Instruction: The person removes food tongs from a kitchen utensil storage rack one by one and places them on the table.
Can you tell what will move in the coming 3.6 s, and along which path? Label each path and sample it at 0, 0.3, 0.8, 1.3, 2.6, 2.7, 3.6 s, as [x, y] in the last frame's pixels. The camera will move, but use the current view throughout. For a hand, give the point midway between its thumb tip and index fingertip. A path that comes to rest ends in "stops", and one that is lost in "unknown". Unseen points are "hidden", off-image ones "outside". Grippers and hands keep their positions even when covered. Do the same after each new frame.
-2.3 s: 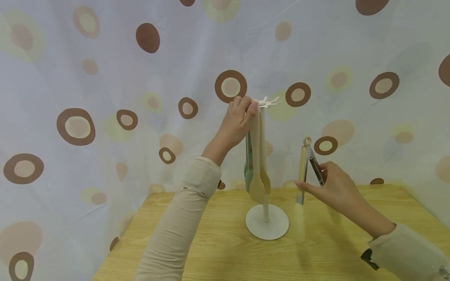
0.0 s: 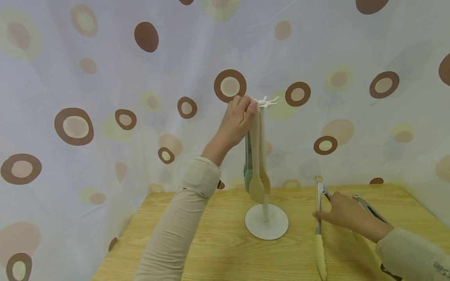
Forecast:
right hand: [324, 205] [324, 206] [324, 208] [321, 215] [320, 217] stops

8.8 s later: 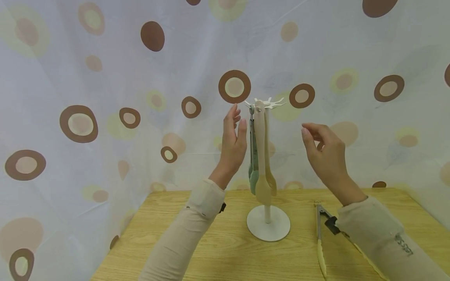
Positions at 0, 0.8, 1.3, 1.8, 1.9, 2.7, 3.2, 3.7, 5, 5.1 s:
left hand: [245, 114] [246, 128] [246, 133] [249, 138] [249, 139] [253, 145] [256, 148] [259, 151] [257, 148] [256, 148]
right hand: [306, 128] [298, 112] [284, 103] [277, 102] [276, 103] stops

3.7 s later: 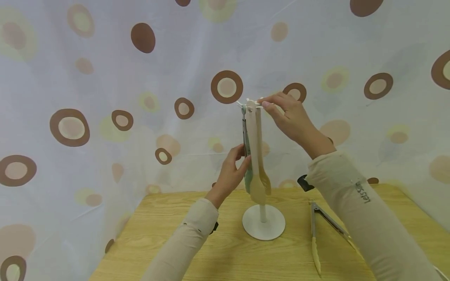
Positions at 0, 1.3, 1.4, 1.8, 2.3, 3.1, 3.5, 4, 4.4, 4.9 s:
steel tongs with mint green tips: [247, 153] [245, 152] [244, 152] [241, 151] [239, 150] [225, 157] [217, 164] [206, 174] [198, 181] [193, 188]
left hand: [252, 150] [250, 148] [249, 148] [247, 147] [244, 147] [232, 152] [224, 160] [214, 168] [206, 176] [202, 183]

